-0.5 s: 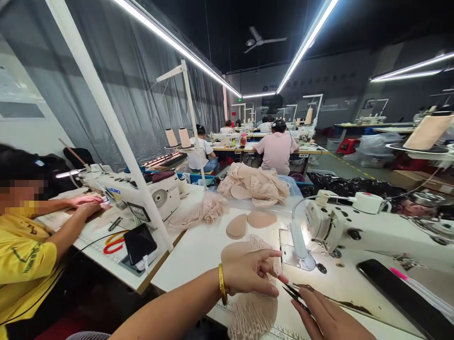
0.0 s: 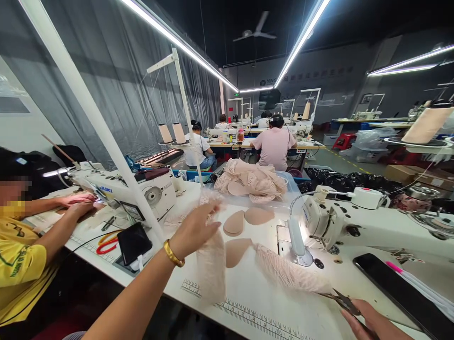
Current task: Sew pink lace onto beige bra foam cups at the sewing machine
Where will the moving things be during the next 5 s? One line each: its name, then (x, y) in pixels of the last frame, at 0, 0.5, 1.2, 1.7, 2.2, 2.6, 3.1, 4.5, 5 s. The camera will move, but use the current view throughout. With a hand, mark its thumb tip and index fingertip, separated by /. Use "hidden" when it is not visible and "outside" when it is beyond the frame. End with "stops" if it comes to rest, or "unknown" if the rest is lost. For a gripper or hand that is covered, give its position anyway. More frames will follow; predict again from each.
pink lace piece: (211, 260) (199, 244) stops
pink lace piece: (285, 270) (306, 284) (270, 302) (273, 288) (274, 291) (272, 288) (276, 292) (260, 249) (259, 242)
beige teardrop foam cup: (236, 251) (236, 251) (236, 251) (236, 251) (236, 224) stops
beige teardrop foam cup: (258, 215) (258, 215) (258, 215) (258, 215) (258, 215) (258, 215) (267, 212) (274, 266) hidden
left hand: (222, 227)/(227, 208) (285, 286)/(284, 289) (270, 265)/(266, 268) (256, 225)/(254, 217) (238, 218)/(240, 211) (266, 223)/(264, 215) (264, 208)/(261, 213) (269, 292)/(260, 282) (292, 267)/(285, 270)

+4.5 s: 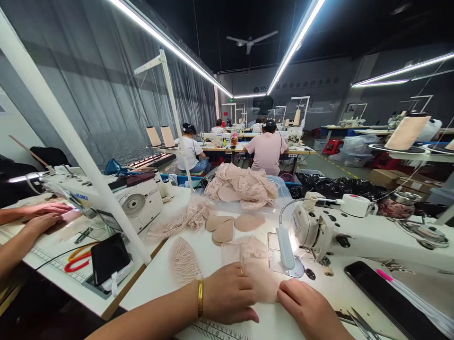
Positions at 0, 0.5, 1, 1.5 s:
pink lace piece: (250, 262) (249, 254) (249, 258) (258, 248)
left hand: (258, 311)/(249, 300) (283, 281)/(276, 285) (291, 287)/(282, 284) (283, 272)/(278, 274)
right hand: (282, 294)/(281, 302) (312, 288)/(292, 282) (309, 290)/(293, 283) (311, 280)/(295, 274)

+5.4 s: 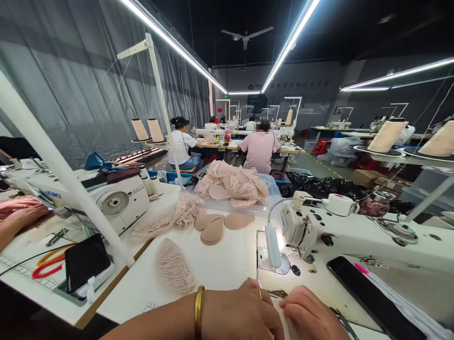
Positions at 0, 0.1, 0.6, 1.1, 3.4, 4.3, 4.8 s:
pink lace piece: (280, 316) (280, 308) (298, 305) (295, 298) (281, 292) (284, 275) (284, 280)
left hand: outside (260, 326)/(262, 328) (283, 315)/(280, 316) (293, 310)/(286, 311) (269, 276)/(284, 273) (260, 305)/(268, 282) unknown

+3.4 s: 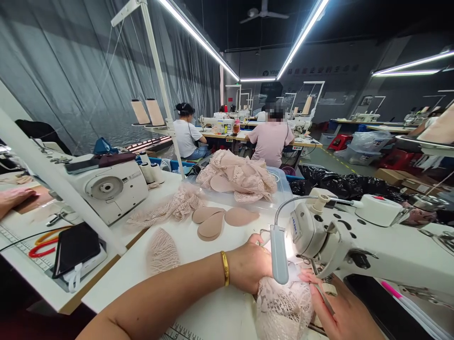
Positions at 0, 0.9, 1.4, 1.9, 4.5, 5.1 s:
pink lace piece: (284, 307) (288, 286) (288, 291) (285, 290) (263, 247) (258, 240)
beige teardrop foam cup: hidden (273, 290) (272, 287) (273, 280) (265, 243) (260, 238)
left hand: (270, 285)/(288, 285) (256, 321)/(268, 293) unknown

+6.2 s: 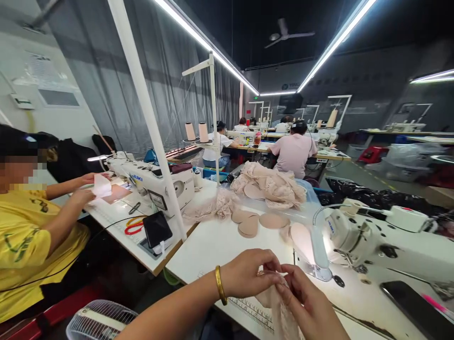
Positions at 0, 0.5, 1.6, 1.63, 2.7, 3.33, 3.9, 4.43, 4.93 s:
pink lace piece: (280, 307) (302, 308) (280, 298) (280, 298) (298, 282) (279, 264) (278, 266) (279, 264) (296, 269)
beige teardrop foam cup: (240, 216) (240, 216) (240, 216) (244, 213) (307, 270) hidden hidden hidden hidden
left hand: (278, 286)/(280, 277) (279, 271)/(279, 258) (248, 221)/(251, 212) (249, 219)/(249, 211) (290, 265)/(286, 256) (293, 276)/(290, 274) (301, 279)/(301, 278) (305, 282)/(302, 278) unknown
right hand: (277, 279)/(273, 274) (306, 290)/(300, 285) (302, 272)/(305, 290) (303, 272)/(305, 289) (330, 291)/(323, 279) (329, 283)/(309, 275) (331, 292)/(315, 290) (328, 288)/(312, 279) (329, 281)/(314, 267)

